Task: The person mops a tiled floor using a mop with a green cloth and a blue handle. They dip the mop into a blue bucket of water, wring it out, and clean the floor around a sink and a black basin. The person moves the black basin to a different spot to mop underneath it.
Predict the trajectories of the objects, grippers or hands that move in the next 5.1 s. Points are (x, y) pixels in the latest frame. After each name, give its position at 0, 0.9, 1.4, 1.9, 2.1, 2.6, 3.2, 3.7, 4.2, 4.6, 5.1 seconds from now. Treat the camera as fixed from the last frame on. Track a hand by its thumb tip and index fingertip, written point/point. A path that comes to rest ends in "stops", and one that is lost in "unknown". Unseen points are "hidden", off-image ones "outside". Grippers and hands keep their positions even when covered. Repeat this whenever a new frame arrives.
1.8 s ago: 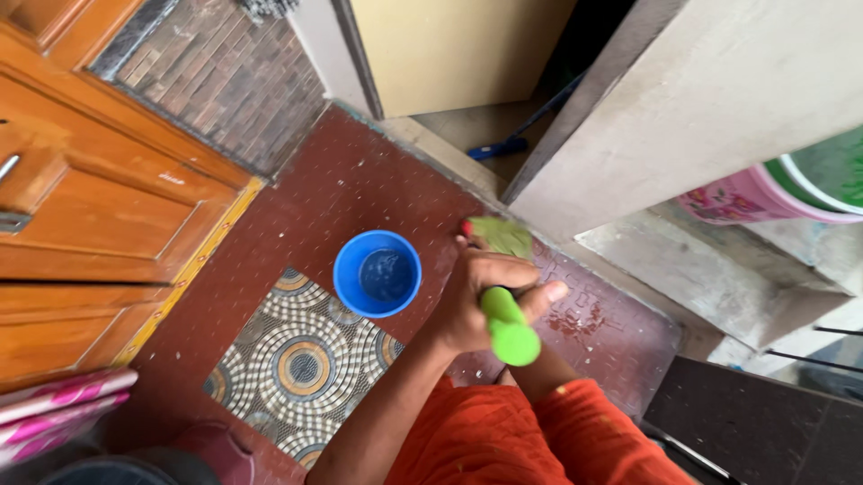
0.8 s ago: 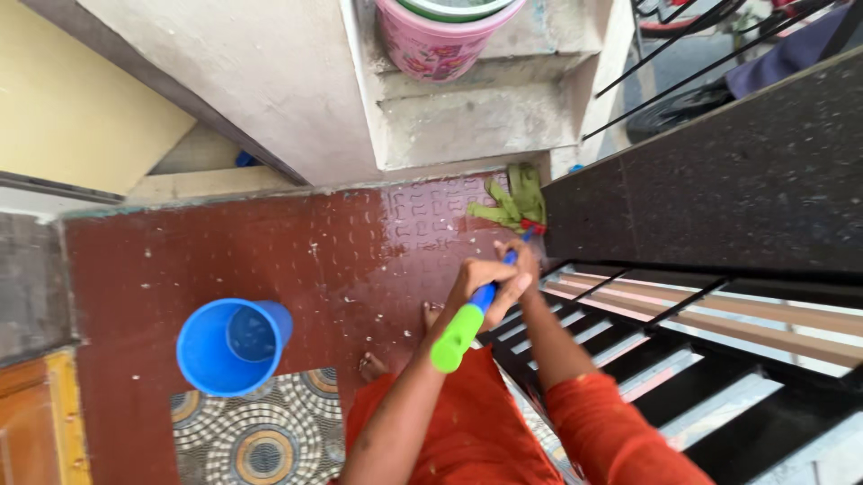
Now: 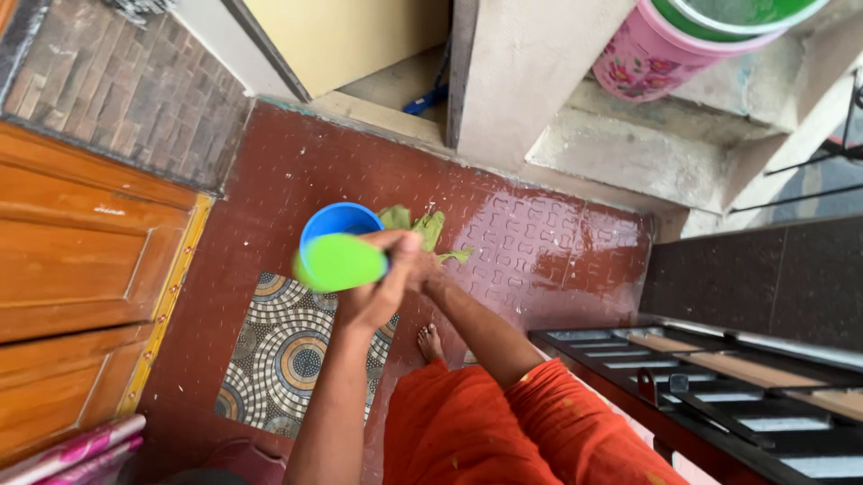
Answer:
mop with blue handle and green cloth: (398, 261) (504, 329) outside (376, 469) (454, 417) outside outside outside outside outside outside
left hand: (413, 230)/(418, 248) (525, 346)/(522, 355) outside outside outside outside outside outside outside outside outside
right hand: (370, 268)/(377, 256) (506, 299)/(516, 295) (287, 454)/(297, 435) (374, 407)/(384, 390) (439, 370)/(451, 360) outside outside (319, 479)/(325, 461) outside outside outside

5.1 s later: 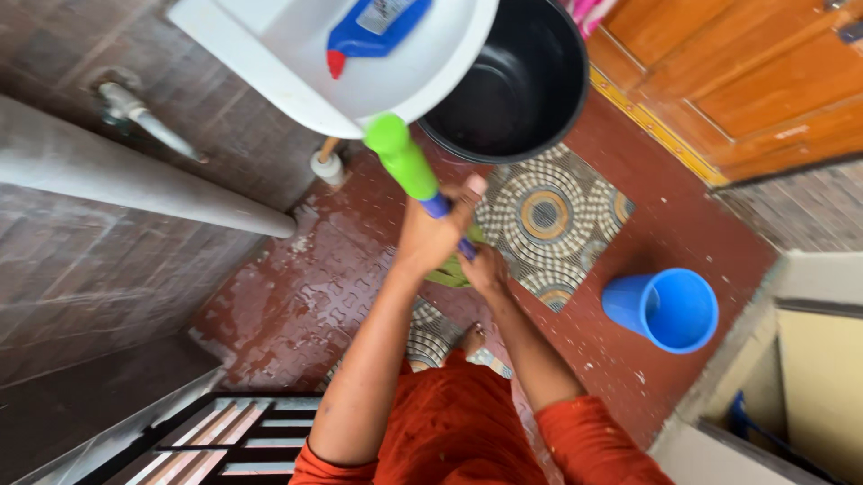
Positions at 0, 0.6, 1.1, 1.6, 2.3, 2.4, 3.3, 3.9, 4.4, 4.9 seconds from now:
mop with blue handle and green cloth: (450, 226) (335, 268) (311, 260) (594, 199) (615, 150) (618, 137) (438, 58) (490, 44) (551, 80) (726, 212)
large black plastic basin: (510, 81) (510, 81) (510, 81) (510, 81) (510, 81) (510, 81) (510, 81) (512, 59) (598, 107) (754, 249)
left hand: (480, 183)/(453, 225) (343, 263)/(312, 297) (327, 216)/(315, 257) (672, 209)/(637, 168) (524, 239)/(517, 238) (530, 224)/(523, 222) (487, 90)/(491, 92) (517, 85)/(516, 98) (566, 111)/(558, 123) (669, 212)/(656, 213)
right hand: (456, 252)/(467, 255) (324, 251)/(328, 242) (302, 250)/(299, 236) (543, 203)/(553, 200) (584, 161)/(584, 185) (583, 147)/(579, 178) (550, 137)/(556, 140) (530, 141)/(524, 153) (580, 203)/(573, 206) (656, 318)/(652, 317)

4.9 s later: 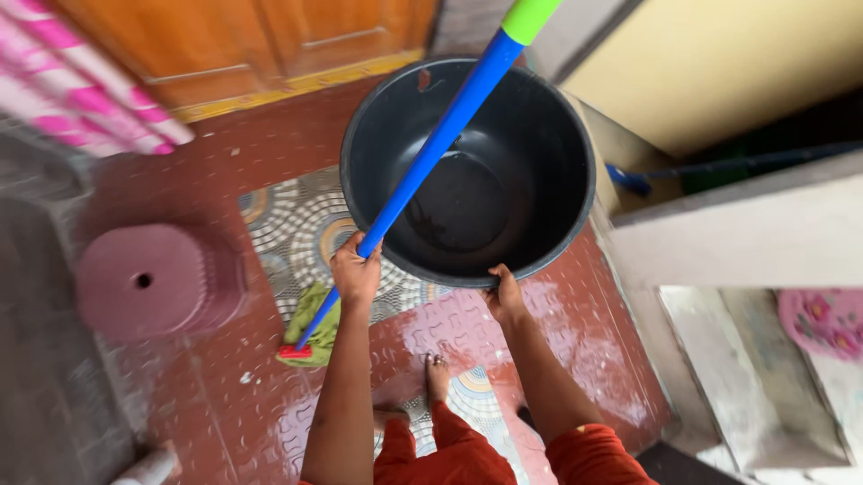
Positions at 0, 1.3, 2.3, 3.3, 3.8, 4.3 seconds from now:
mop with blue handle and green cloth: (411, 182) outside (1, 316) (135, 200) (125, 286) (53, 332)
large black plastic basin: (468, 172) (489, 184) stops
mauve plastic stool: (155, 280) (155, 280) (124, 307) (290, 161) stops
left hand: (378, 238)/(371, 251) (111, 368)/(134, 377) (5, 306)/(24, 308) (168, 257)/(167, 254) (21, 317)/outside outside
right hand: (490, 269)/(488, 270) (320, 339)/(318, 335) (196, 309)/(166, 287) (249, 327)/(229, 290) (229, 371)/(230, 349) (149, 336)/(149, 333)

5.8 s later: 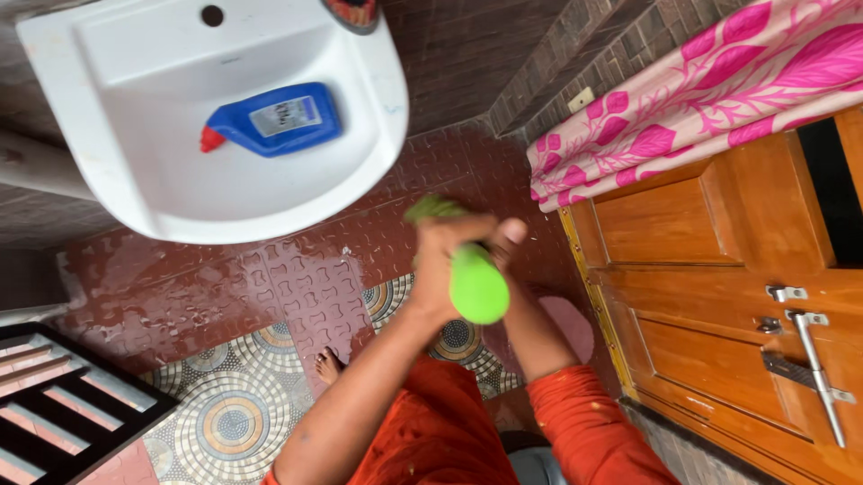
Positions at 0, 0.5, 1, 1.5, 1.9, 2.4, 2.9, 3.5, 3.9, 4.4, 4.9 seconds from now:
mop with blue handle and green cloth: (465, 252) (475, 282) (310, 329) (419, 240) (519, 194) (407, 243) (340, 269) (560, 172) (539, 185) (540, 171) (623, 132)
left hand: (521, 225)/(477, 263) (522, 293)/(469, 309) (336, 316)/(306, 363) (467, 174)/(436, 218) (573, 164)/(536, 193) (455, 235)/(416, 263) (367, 216)/(348, 268) (650, 122)/(603, 152) (606, 151)/(572, 177) (636, 147)/(595, 179) (735, 101)/(709, 106)
right hand: (510, 227)/(471, 226) (478, 250)/(465, 236) (286, 291)/(285, 293) (389, 193)/(398, 202) (496, 165)/(501, 181) (380, 205)/(386, 220) (321, 252)/(329, 265) (524, 143)/(526, 158) (533, 166)/(536, 181) (510, 179)/(508, 191) (573, 129)/(574, 142)

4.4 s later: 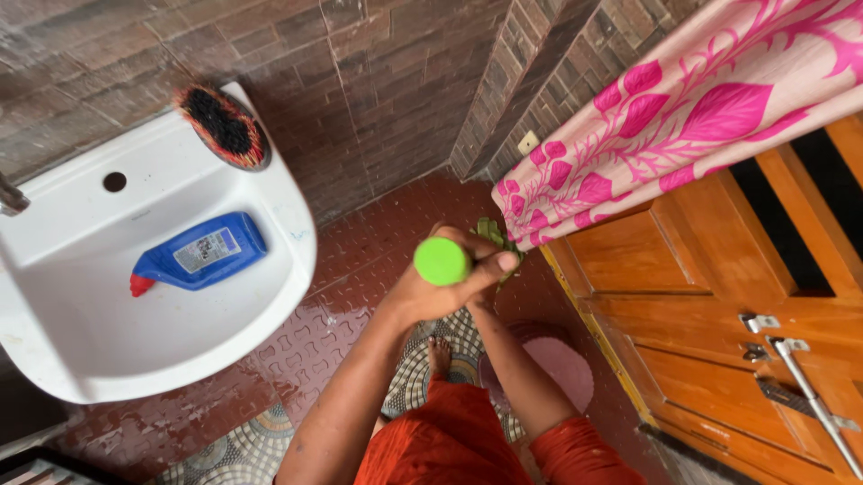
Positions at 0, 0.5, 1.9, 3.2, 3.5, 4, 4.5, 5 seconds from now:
mop with blue handle and green cloth: (461, 256) (535, 204) (459, 294) (312, 436) (331, 484) outside outside outside
left hand: (514, 260)/(487, 288) (605, 196)/(583, 201) (485, 307)/(472, 321) outside outside outside outside outside
right hand: (449, 250)/(452, 260) (502, 192)/(507, 202) (465, 267)/(470, 260) (337, 380)/(326, 384) (377, 417)/(364, 414) outside outside outside

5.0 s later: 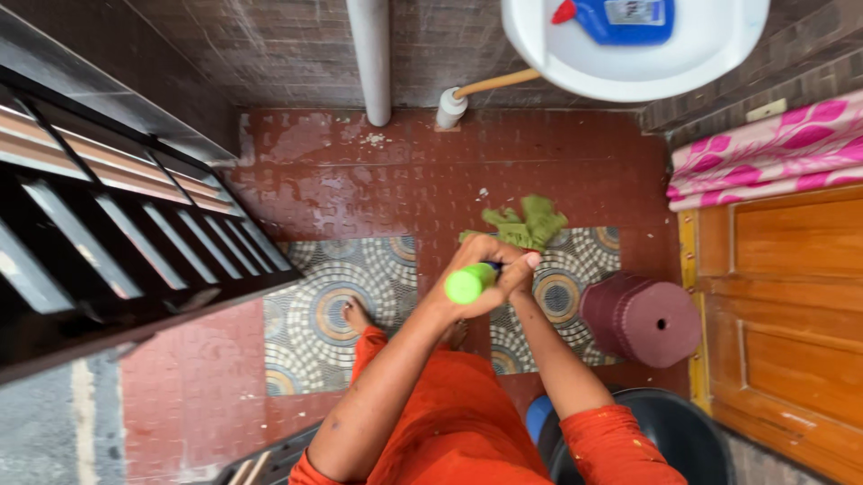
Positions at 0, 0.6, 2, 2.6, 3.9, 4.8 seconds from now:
mop with blue handle and green cloth: (499, 268) (250, 223) (176, 73) (146, 121) (372, 212) (447, 413)
left hand: (536, 258)/(510, 279) (228, 192)/(204, 232) outside/(121, 48) outside/(30, 48) (403, 178)/(347, 195) outside/(476, 476)
right hand: (515, 246)/(493, 251) (274, 201)/(272, 207) (182, 98)/(199, 124) (183, 186)/(197, 185) (387, 209)/(387, 215) (451, 385)/(457, 384)

